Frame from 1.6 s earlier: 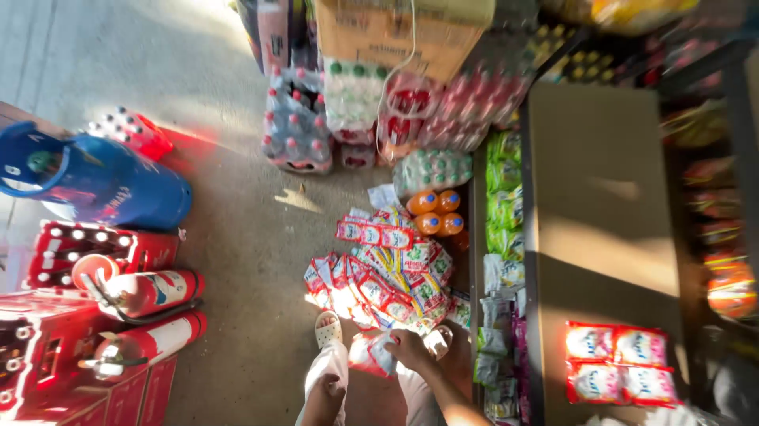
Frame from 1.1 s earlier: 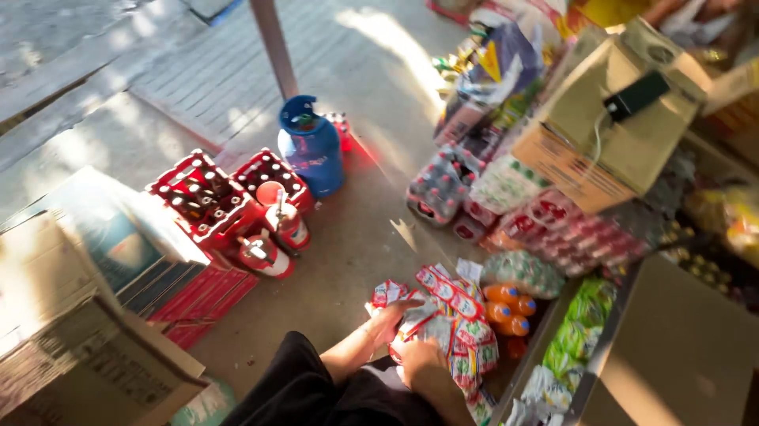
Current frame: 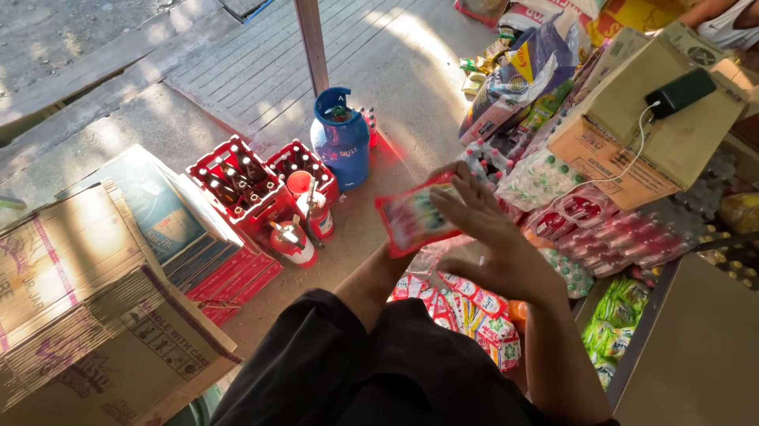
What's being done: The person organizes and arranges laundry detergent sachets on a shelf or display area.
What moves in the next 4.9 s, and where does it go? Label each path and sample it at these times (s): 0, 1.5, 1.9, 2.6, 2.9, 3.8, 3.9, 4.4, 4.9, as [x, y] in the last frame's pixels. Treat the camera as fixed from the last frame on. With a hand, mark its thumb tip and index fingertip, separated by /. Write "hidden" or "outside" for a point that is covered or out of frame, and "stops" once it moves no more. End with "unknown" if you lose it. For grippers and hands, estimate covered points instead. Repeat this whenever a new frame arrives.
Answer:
red Surf detergent sachet strip: [421, 214] [591, 258] [602, 269] [473, 295] [459, 308] [420, 344] [422, 341] [389, 333] [404, 330]
left hand: [460, 206]/[473, 189] [561, 253]/[562, 254] [570, 240]/[557, 246] [520, 262]/[520, 278] [472, 282]/[470, 302] [420, 322]/[406, 343] [415, 312]/[409, 316] [389, 329]/[395, 342] [407, 310]/[408, 324]
right hand: [441, 253]/[442, 185] [665, 262]/[663, 253] [683, 282]/[680, 270] [552, 295]/[558, 287] [499, 312]/[504, 305] [461, 346]/[454, 326] [457, 349]/[449, 331] [435, 360]/[430, 347] [426, 337]/[425, 327]

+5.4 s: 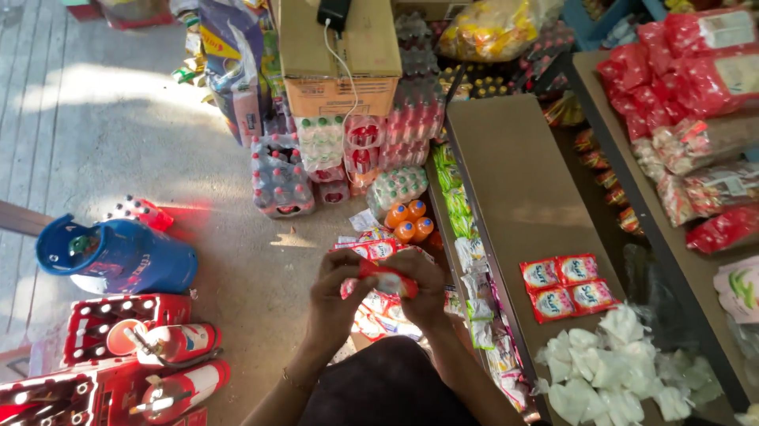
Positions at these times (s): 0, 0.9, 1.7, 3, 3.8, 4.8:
red Surf detergent sachet strip: [379, 280] [373, 170] [476, 240] [627, 248] [656, 224] [578, 255]
left hand: [378, 285]/[373, 277] [384, 147]/[383, 146] [490, 226]/[500, 179] [629, 258]/[623, 250] [648, 183]/[638, 179] [477, 206]/[481, 198]
right hand: [385, 276]/[383, 264] [389, 274]/[388, 259] [545, 230]/[550, 222] [630, 252]/[621, 242] [697, 272]/[686, 263] [687, 234]/[660, 242]

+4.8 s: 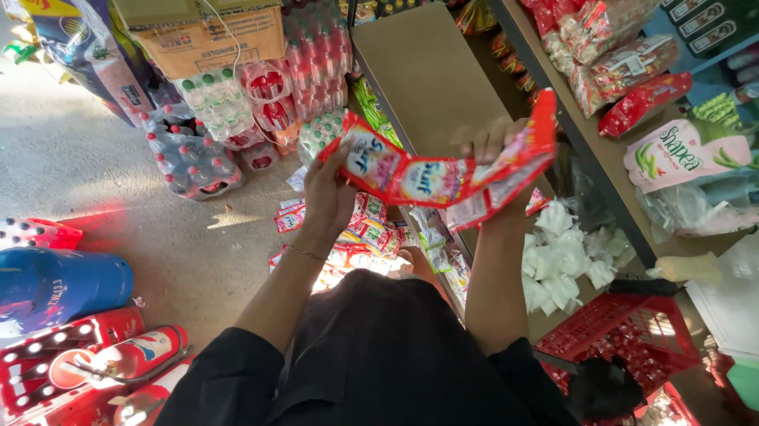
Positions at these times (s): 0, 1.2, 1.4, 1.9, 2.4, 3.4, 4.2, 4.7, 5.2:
red Surf detergent sachet strip: [445, 178] [422, 158] [440, 169] [474, 171] [423, 165] [452, 195] [474, 183] [473, 180] [480, 205]
left hand: [343, 149]/[346, 140] [416, 141]/[437, 123] [417, 147]/[438, 129] [423, 179]/[434, 157] [440, 193]/[442, 179] [457, 178]/[463, 177] [432, 228]/[423, 233] [466, 179]/[453, 181] [461, 209]/[457, 215]
right hand: [531, 129]/[509, 144] [445, 153]/[440, 131] [488, 143]/[481, 121] [536, 134]/[512, 128] [432, 132]/[429, 135] [509, 192]/[509, 184] [514, 163]/[516, 155] [510, 163]/[514, 159] [522, 183]/[523, 175]

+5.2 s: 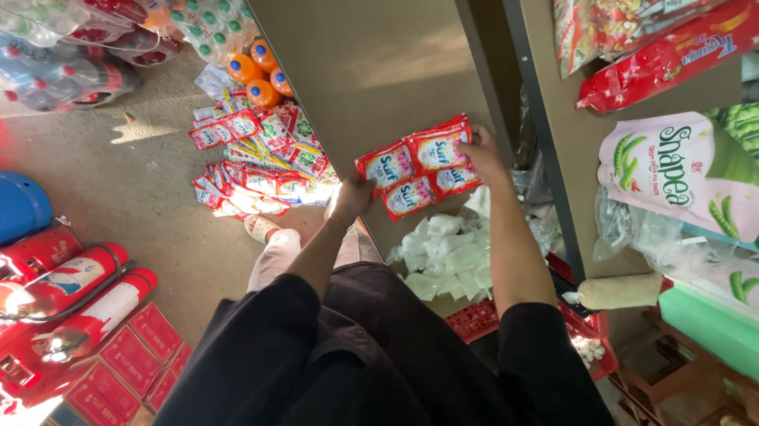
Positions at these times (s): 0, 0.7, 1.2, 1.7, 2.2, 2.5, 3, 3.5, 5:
red Surf detergent sachet strip: [415, 156] [433, 151] [431, 123] stops
red Surf detergent sachet strip: hidden hidden [242, 188] [252, 162] [209, 190] [155, 235] [71, 361] outside outside
left hand: [374, 180]/[372, 184] [312, 232]/[309, 236] [247, 283]/[239, 279] [243, 262]/[233, 260] [246, 267]/[240, 264] [173, 266]/[177, 254] [10, 418]/[35, 378] outside outside
right hand: [458, 146]/[465, 129] [424, 168]/[437, 140] [283, 220]/[287, 213] [275, 168]/[279, 163] [242, 201]/[251, 196] [183, 227]/[186, 219] [46, 354]/[15, 351] outside outside

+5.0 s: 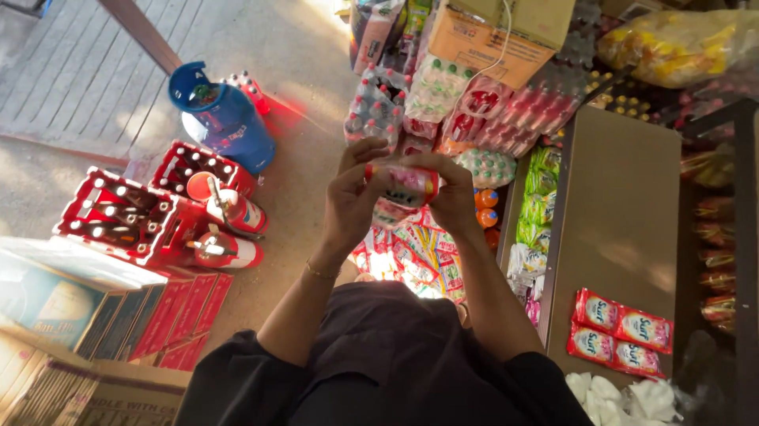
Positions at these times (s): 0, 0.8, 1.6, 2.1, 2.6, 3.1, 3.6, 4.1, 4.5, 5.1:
red Surf detergent sachet strip: [401, 189] [440, 196] [468, 199] [411, 159] [423, 189] [451, 170] [486, 149] [597, 292] [583, 374] [610, 354]
left hand: [386, 175]/[393, 167] [430, 182]/[431, 166] [478, 194]/[479, 184] [434, 115]/[434, 105] [412, 154]/[416, 139] [455, 152]/[457, 141] [513, 153]/[483, 87] [538, 319]/[543, 296] [550, 373]/[555, 356] [571, 342]/[555, 340]
right hand: [404, 188]/[408, 165] [465, 175]/[465, 167] [501, 186]/[504, 176] [412, 250]/[414, 235] [509, 144]/[522, 121] [507, 139]/[549, 78] [494, 170]/[499, 147] [646, 319]/[637, 291] [632, 388]/[628, 388] [644, 367]/[652, 387]

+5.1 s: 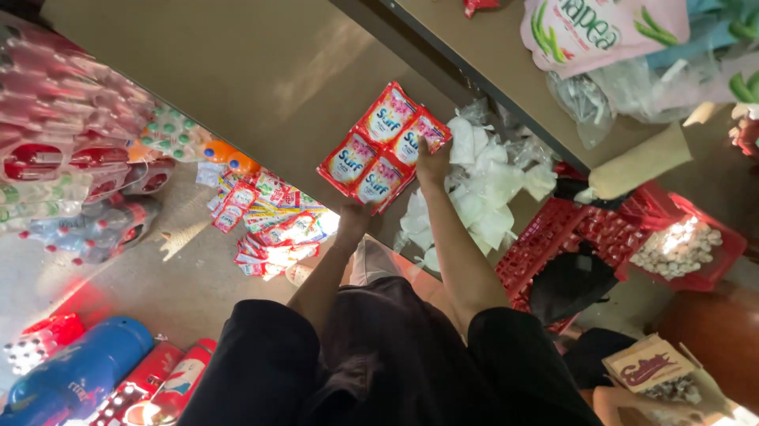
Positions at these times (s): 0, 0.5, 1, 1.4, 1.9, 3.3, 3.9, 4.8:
red Surf detergent sachet strip: [369, 140] [369, 140] [364, 150] [364, 143] [330, 148] stops
red Surf detergent sachet strip: [398, 162] [393, 162] [374, 169] stops
red Surf detergent sachet strip: hidden hidden hidden hidden [214, 293] [250, 275] [200, 389] outside
left hand: [373, 203]/[371, 211] [376, 200]/[367, 199] [360, 178]/[334, 192] [364, 173]/[337, 186] [308, 278]/[301, 276] [300, 331]/[291, 330] [222, 385]/[202, 378] outside
right hand: [419, 136]/[443, 131] [414, 133]/[454, 124] [397, 117]/[419, 96] [394, 108]/[404, 97] [276, 285]/[274, 271] [276, 277]/[278, 278] [215, 358]/[214, 357] [56, 367]/[43, 366]

